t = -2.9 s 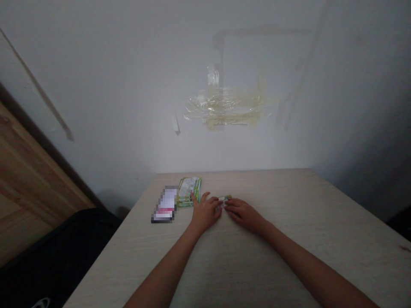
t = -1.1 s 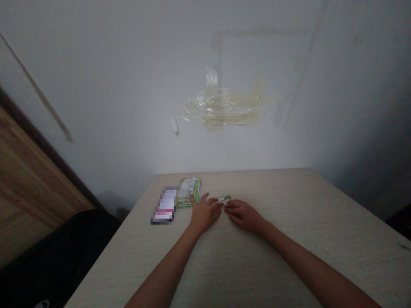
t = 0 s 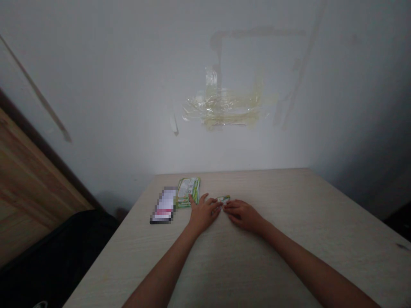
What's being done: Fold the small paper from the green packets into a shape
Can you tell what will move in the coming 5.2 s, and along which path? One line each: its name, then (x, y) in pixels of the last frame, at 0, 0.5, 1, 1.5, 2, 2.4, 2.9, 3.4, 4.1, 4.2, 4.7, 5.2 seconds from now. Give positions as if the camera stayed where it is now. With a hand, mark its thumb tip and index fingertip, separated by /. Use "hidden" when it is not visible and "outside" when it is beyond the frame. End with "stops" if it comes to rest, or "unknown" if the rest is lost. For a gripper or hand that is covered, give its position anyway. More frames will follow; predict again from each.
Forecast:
right hand: (230, 217)/(222, 211) (230, 216)/(222, 211) (231, 216)/(222, 211) (231, 216)/(222, 210) (229, 214)/(223, 209) (234, 210)/(225, 204) (232, 208)/(226, 205) (233, 206)/(228, 204) (236, 201)/(231, 197) (236, 202)/(230, 198) (235, 206)/(232, 202) (235, 208)/(232, 207)

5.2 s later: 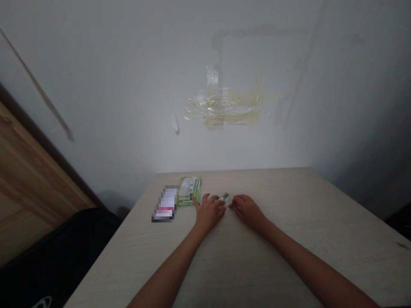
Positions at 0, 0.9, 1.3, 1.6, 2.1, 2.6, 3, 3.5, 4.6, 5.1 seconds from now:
right hand: (235, 206)/(232, 206) (233, 197)/(233, 196) (234, 196)/(233, 196) (236, 197)/(234, 195) (233, 201)/(231, 198) (234, 204)/(231, 203) (234, 208)/(231, 206) (233, 211)/(230, 208) (234, 201)/(235, 201) (235, 197)/(235, 197)

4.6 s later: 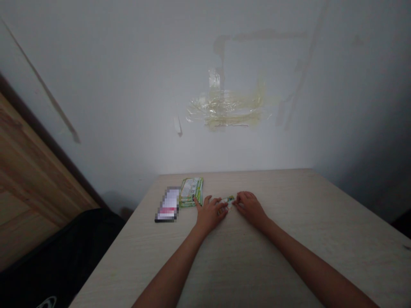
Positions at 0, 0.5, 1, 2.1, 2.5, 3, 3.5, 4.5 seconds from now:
right hand: (236, 202)/(238, 202) (237, 199)/(238, 199) (238, 201)/(236, 201) (235, 210)/(233, 210) (234, 211)/(231, 211) (234, 212)/(232, 212) (237, 207)/(234, 203) (240, 198)/(240, 198)

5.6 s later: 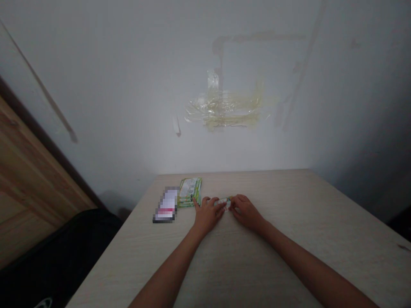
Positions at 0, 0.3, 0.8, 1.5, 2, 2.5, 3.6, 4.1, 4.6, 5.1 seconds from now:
left hand: (224, 210)/(227, 204) (224, 210)/(227, 204) (224, 210)/(227, 204) (222, 213)/(223, 208) (222, 213)/(223, 212) (222, 213)/(223, 213) (222, 209)/(223, 207) (222, 209)/(226, 204) stops

